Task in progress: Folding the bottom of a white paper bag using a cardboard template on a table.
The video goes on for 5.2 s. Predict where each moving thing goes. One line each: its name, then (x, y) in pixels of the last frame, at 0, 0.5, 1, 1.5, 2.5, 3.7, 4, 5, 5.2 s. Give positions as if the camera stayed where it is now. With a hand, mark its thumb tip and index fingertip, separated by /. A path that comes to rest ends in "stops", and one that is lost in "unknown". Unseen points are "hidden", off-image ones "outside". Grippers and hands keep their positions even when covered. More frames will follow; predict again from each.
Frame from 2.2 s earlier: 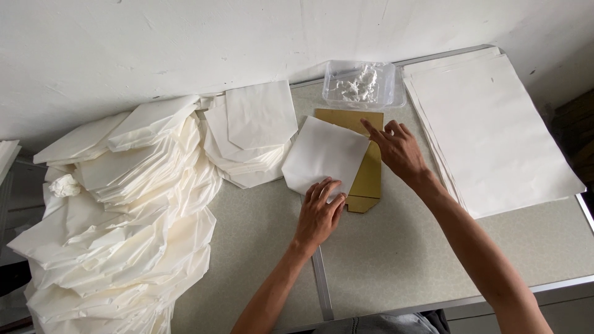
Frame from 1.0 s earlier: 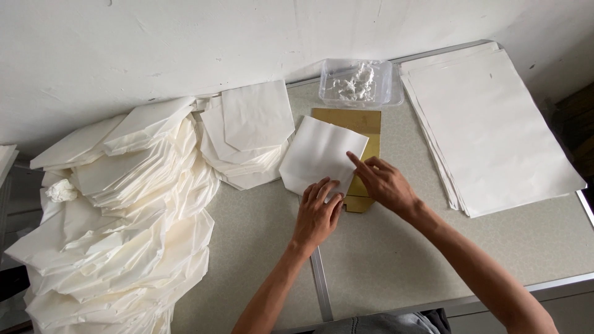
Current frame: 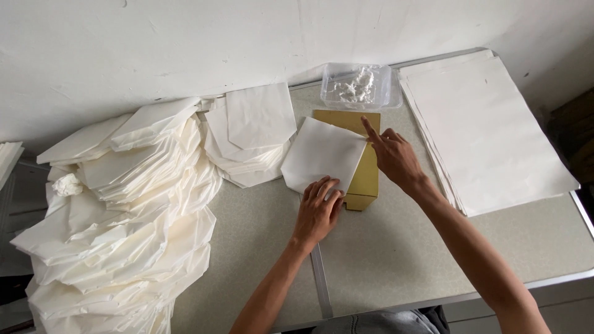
left hand: (341, 200)/(341, 196) (342, 198)/(342, 194) (341, 199)/(343, 194) (340, 199)/(341, 195) (347, 205)/(346, 191) (329, 177)/(317, 152) (349, 197)/(345, 179) (343, 194)/(339, 176) (342, 194)/(340, 174)
right hand: (376, 144)/(363, 120) (347, 194)/(336, 181) (357, 181)/(336, 166) (368, 157)/(345, 134) (367, 165)/(364, 136) (368, 163)/(375, 132) (361, 171)/(352, 152) (344, 195)/(336, 180) (347, 192)/(338, 176)

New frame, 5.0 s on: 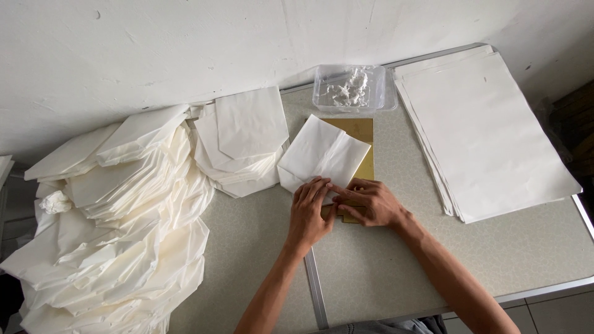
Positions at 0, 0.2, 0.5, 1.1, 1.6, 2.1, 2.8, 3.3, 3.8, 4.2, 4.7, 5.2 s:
left hand: (337, 205)/(333, 186) (336, 205)/(333, 185) (336, 206)/(334, 186) (336, 205)/(335, 199) (338, 203)/(336, 205) (336, 204)/(335, 204) (331, 201)/(332, 202) (341, 204)/(342, 194) (339, 205)/(342, 194) (337, 207)/(333, 178) (335, 208)/(333, 183) (336, 210)/(334, 185)
right hand: (338, 208)/(329, 192) (341, 203)/(331, 187) (340, 204)/(330, 187) (344, 200)/(332, 186) (342, 204)/(332, 193) (342, 199)/(335, 177) (341, 193)/(332, 172) (354, 182)/(342, 167) (364, 148)/(361, 132) (353, 174)/(343, 170) (350, 196)/(333, 186) (359, 177)/(346, 162)

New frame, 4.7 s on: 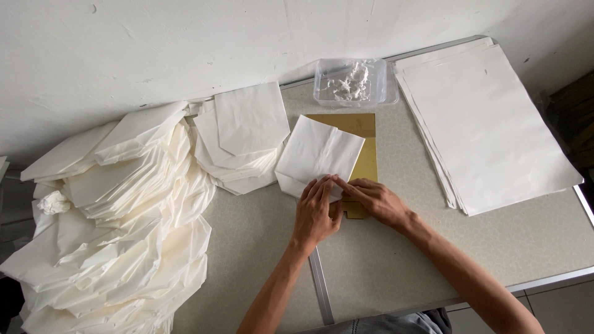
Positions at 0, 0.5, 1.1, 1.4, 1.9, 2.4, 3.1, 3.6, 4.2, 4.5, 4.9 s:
white paper bag: (318, 157) (318, 158) (318, 158) (318, 158) (318, 158) (319, 159) (319, 158) (319, 158) (338, 152) stops
left hand: (338, 203)/(337, 178) (339, 205)/(338, 179) (339, 205)/(338, 181) (339, 204)/(338, 180) (339, 203)/(338, 181) (340, 205)/(339, 182) (340, 204)/(342, 190) (338, 202)/(344, 186) (324, 199)/(333, 186) (320, 203)/(333, 183) (319, 202)/(332, 184)
right hand: (354, 190)/(336, 180) (362, 171)/(349, 157) (374, 134)/(361, 120) (371, 141)/(362, 123) (354, 189)/(339, 175) (356, 172)/(350, 152) (363, 157)/(353, 140) (365, 160)/(351, 148) (348, 191)/(332, 184) stops

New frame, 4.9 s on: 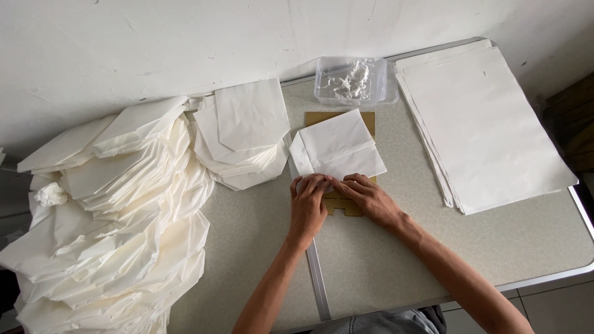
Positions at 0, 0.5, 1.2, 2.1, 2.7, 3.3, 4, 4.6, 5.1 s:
white paper bag: (338, 149) (338, 150) (329, 150) (313, 167) (312, 169) (312, 168) (323, 162) (334, 160) (324, 158)
left hand: (317, 199)/(331, 181) (318, 198)/(333, 183) (320, 198)/(334, 186) (352, 206)/(343, 188) (353, 205)/(343, 189) (344, 205)/(347, 189) (328, 203)/(330, 176) (335, 200)/(341, 184) (327, 190)/(330, 179)
right hand: (350, 189)/(331, 180) (349, 189)/(331, 179) (351, 193)/(330, 182) (356, 183)/(345, 167) (352, 163)/(341, 145) (356, 145)/(345, 123) (366, 148)/(367, 121) (365, 149)/(364, 127) (360, 156)/(357, 132)

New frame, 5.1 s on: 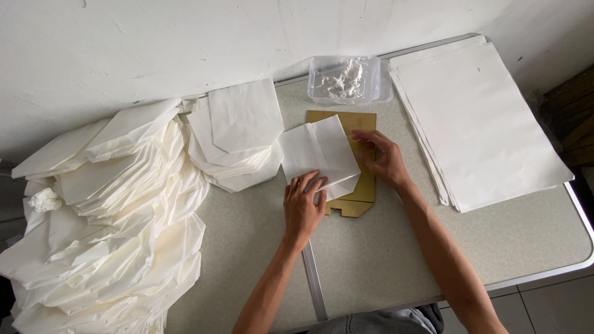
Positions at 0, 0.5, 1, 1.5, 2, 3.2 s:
right hand: (356, 156)/(352, 132) (352, 183)/(346, 138) (369, 175)/(356, 128) (341, 187)/(342, 134) (362, 176)/(360, 123) (330, 195)/(340, 134)

